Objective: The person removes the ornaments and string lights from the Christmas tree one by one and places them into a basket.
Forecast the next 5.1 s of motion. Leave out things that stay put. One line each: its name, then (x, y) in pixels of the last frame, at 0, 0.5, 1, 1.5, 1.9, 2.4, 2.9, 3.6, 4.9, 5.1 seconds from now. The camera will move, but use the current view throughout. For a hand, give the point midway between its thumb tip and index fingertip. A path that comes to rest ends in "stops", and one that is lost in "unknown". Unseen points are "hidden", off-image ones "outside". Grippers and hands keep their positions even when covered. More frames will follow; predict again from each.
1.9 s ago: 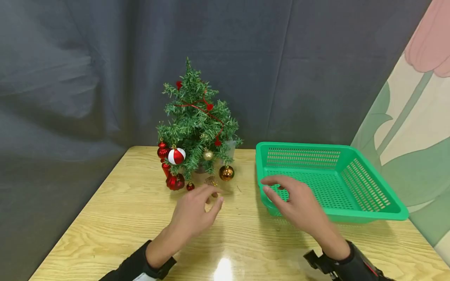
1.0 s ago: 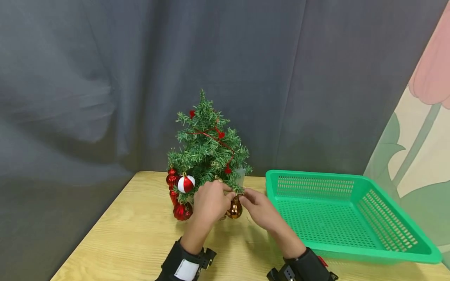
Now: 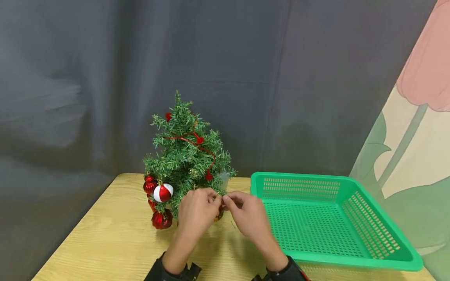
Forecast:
shiny bronze ball ornament: (219, 212) (218, 211) (225, 210) (232, 209) (253, 211) (286, 219) (298, 228) (308, 248) (287, 244) (287, 244)
left hand: (225, 199) (223, 198) (232, 197) (232, 200) (220, 200) (189, 185) (191, 189) (201, 185) (199, 180) (198, 179)
right hand: (228, 199) (227, 196) (226, 199) (227, 207) (252, 208) (285, 219) (297, 232) (298, 231) (207, 174) (207, 175)

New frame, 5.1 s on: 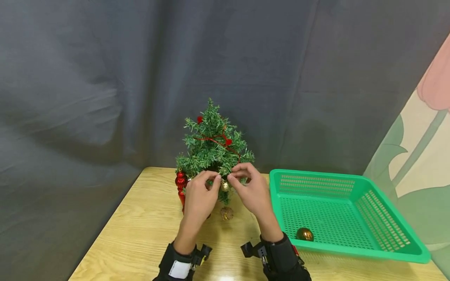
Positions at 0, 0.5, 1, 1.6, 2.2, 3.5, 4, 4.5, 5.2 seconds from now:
small pale gold ball ornament: (225, 187) (225, 186) (226, 188) (230, 193) hidden (257, 189) (278, 183) (302, 162) (305, 197)
left hand: (227, 177) (229, 177) (228, 182) (235, 184) (243, 194) (255, 193) (254, 193) (252, 191) (237, 184)
right hand: (234, 174) (233, 173) (235, 179) (239, 184) (244, 194) (260, 189) (280, 183) (306, 165) (307, 200)

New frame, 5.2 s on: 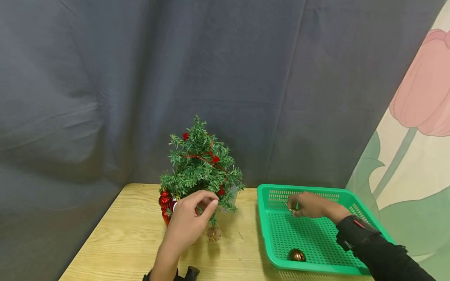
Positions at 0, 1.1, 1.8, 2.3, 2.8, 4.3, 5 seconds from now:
small pale gold ball ornament: (293, 211) (295, 221) stops
pine cone ornament: (214, 233) (214, 233) (214, 233) (214, 233) (214, 233) (215, 231) (223, 223)
left hand: (225, 203) (212, 198) (213, 200) (206, 200) (215, 225) (219, 222) (226, 223)
right hand: (295, 214) (295, 215) (281, 212) (243, 224) (225, 226) (220, 222) (231, 215)

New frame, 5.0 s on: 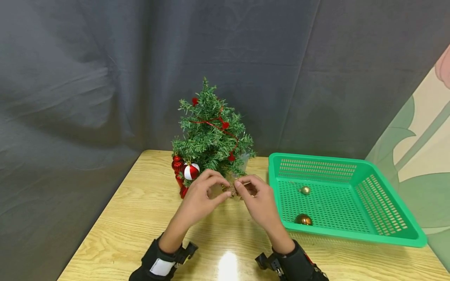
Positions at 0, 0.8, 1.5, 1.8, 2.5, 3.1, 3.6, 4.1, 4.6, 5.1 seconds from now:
pine cone ornament: (231, 190) (230, 188) (235, 191) (237, 189) (281, 155) (302, 176) stops
left hand: (235, 191) (238, 187) (238, 189) (239, 189) (236, 191) (237, 194) (237, 193) (237, 193) (234, 192) (224, 182)
right hand: (240, 184) (240, 185) (237, 193) (239, 190) (282, 160) (303, 182) (305, 183) (304, 181) (283, 165) (275, 189)

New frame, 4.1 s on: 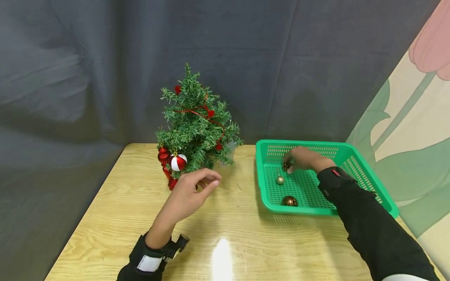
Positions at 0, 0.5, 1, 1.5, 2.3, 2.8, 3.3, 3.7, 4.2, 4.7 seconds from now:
red and white ball ornament: (179, 162) (179, 162) (179, 162) (180, 160) (169, 158) (166, 156) (157, 155) (158, 145) (157, 149) (163, 160)
left hand: (225, 183) (223, 181) (212, 172) (183, 155) (178, 152) (174, 148) (168, 144) (166, 136) (168, 140) (171, 146)
right hand: (290, 168) (270, 152) (263, 176) (269, 177) (263, 180) (262, 181) (265, 180) (279, 176) (287, 173) (281, 174)

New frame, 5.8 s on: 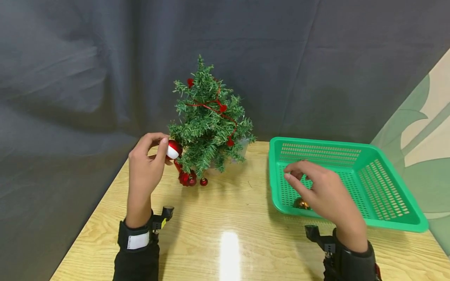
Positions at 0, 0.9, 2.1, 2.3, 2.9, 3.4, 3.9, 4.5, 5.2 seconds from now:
red and white ball ornament: (172, 150) (203, 162) (237, 186) (236, 186) (257, 170) (297, 143) (301, 159) (306, 174) (299, 172)
left hand: (173, 140) (213, 163) (244, 182) (242, 181) (238, 177) (234, 178) (231, 178) (231, 178) (196, 159)
right hand: (291, 177) (310, 171) (242, 185) (241, 185) (260, 174) (299, 147) (303, 161) (308, 177) (292, 172)

